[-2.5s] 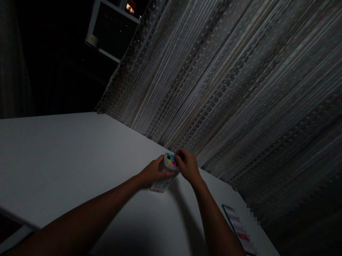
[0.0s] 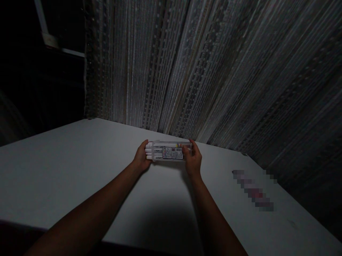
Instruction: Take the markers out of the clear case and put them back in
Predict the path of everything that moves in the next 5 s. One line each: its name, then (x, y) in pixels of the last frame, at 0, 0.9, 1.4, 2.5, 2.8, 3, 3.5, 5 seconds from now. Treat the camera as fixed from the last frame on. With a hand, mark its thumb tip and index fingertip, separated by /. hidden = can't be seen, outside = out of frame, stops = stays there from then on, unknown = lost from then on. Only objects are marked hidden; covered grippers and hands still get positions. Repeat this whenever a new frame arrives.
clear plastic marker case: (172, 151) (174, 152) (177, 153) (178, 156) (177, 156) (182, 156) (188, 156) (193, 151)
bunch of white markers with colored caps: (165, 151) (161, 151) (158, 152) (159, 155) (160, 157) (158, 157) (155, 157) (158, 159)
left hand: (150, 141)/(153, 143) (151, 142)/(152, 145) (147, 142)/(147, 144) (158, 154)/(158, 148) (154, 167)/(160, 151) (152, 167)/(158, 153) (152, 166)/(153, 151) (158, 172)/(159, 150)
right hand: (183, 145)/(188, 139) (188, 144)/(190, 141) (190, 146)/(191, 143) (191, 148)/(191, 145) (190, 148)/(191, 144) (196, 148)/(197, 146) (202, 150)/(201, 149) (208, 150)/(206, 150)

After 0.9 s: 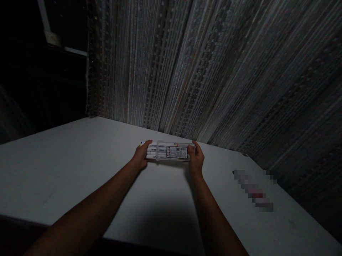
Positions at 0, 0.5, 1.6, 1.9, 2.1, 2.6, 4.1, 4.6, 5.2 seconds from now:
clear plastic marker case: (175, 151) (177, 152) (179, 155) (178, 156) (183, 156) (188, 155) (194, 150) (185, 148) (185, 146)
bunch of white markers with colored caps: (162, 151) (159, 151) (160, 155) stops
left hand: (153, 141)/(153, 144) (149, 141)/(149, 144) (159, 153)/(159, 148) (155, 166)/(161, 150) (153, 166)/(159, 152) (153, 165)/(154, 151) (159, 171)/(160, 150) (165, 163)/(161, 149) (163, 167)/(161, 150)
right hand: (189, 144)/(191, 141) (191, 145)/(192, 143) (192, 148)/(192, 145) (191, 148)/(192, 144) (197, 148)/(197, 146) (203, 150)/(202, 149) (209, 150)/(206, 150) (198, 150)/(192, 150) (198, 149)/(193, 146)

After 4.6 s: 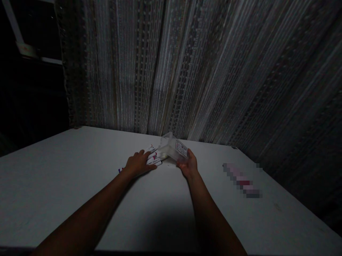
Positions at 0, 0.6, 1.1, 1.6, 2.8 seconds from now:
bunch of white markers with colored caps: (149, 159) (150, 160) (149, 161) (148, 159) (148, 166)
left hand: (156, 165)/(152, 152) (155, 169)/(152, 153) (157, 171)/(154, 156) (156, 166)/(151, 153) (151, 159)/(148, 153)
right hand: (188, 149)/(182, 149) (187, 148)/(183, 146) (175, 152)/(175, 146) (176, 159)/(181, 153) (171, 162)/(174, 152)

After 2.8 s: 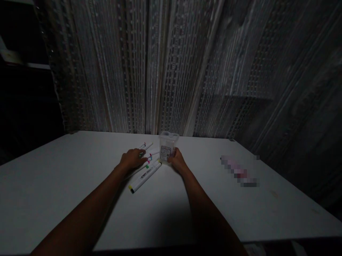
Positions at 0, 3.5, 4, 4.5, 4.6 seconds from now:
bunch of white markers with colored caps: (145, 166) (138, 169) stops

